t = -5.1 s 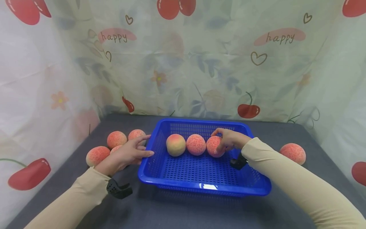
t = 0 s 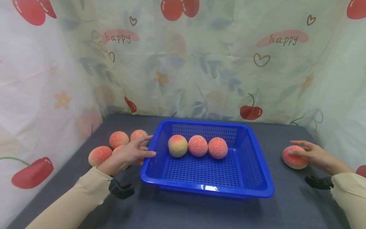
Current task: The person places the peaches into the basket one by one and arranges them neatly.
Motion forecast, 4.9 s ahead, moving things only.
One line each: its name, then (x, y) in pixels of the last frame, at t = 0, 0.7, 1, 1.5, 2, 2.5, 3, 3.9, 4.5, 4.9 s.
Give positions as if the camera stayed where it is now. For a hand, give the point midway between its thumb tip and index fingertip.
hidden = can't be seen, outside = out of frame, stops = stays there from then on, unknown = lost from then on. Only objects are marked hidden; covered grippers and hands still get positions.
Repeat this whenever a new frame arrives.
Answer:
large pink creased peach: (295, 157) (295, 157) (292, 156) (288, 145) (282, 137) (274, 131) (258, 132) (237, 145) (234, 153) (232, 159)

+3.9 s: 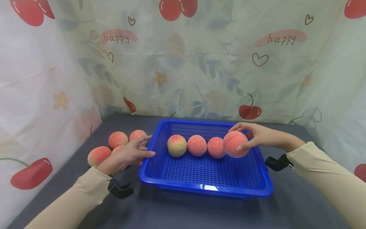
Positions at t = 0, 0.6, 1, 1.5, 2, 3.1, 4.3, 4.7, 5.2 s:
large pink creased peach: (236, 144) (232, 152) (231, 159) (229, 166) (230, 167) (231, 168) stops
right hand: (232, 140) (227, 149) (226, 156) (226, 163) (227, 165) (229, 165) (230, 151) (235, 132) (250, 116)

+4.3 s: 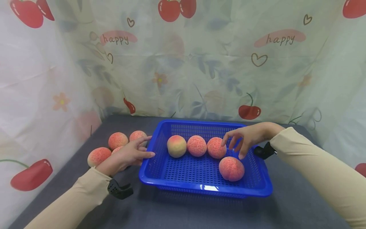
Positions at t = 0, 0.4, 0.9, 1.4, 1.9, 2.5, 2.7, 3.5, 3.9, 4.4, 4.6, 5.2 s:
left hand: (155, 143) (155, 143) (154, 143) (154, 143) (155, 143) (150, 141) (142, 135) (100, 132) (101, 146) (106, 152) (106, 153) (101, 148)
right hand: (230, 151) (234, 132) (249, 116) (256, 129) (251, 140) stops

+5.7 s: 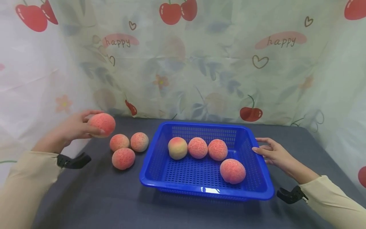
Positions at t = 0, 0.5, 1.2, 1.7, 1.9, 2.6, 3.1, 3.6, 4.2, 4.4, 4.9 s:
pink and yellow peach: (102, 125) (141, 110) (198, 144) (212, 168) (216, 172) (219, 180) (221, 180) (226, 181) stops
left hand: (109, 122) (147, 109) (200, 142) (213, 166) (216, 169) (217, 179) (220, 180) (225, 180) (226, 180) (227, 179) (225, 167)

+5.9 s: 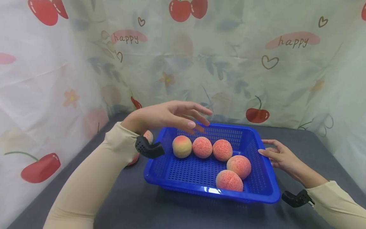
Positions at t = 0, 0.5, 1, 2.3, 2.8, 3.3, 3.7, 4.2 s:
pink speckled peach: (133, 159) (133, 159) (133, 159) (133, 159) (130, 155) (130, 155) (130, 138) (153, 120)
left hand: (203, 120) (159, 112) (132, 125) (132, 150) (132, 150) (131, 150) (134, 134) (155, 118)

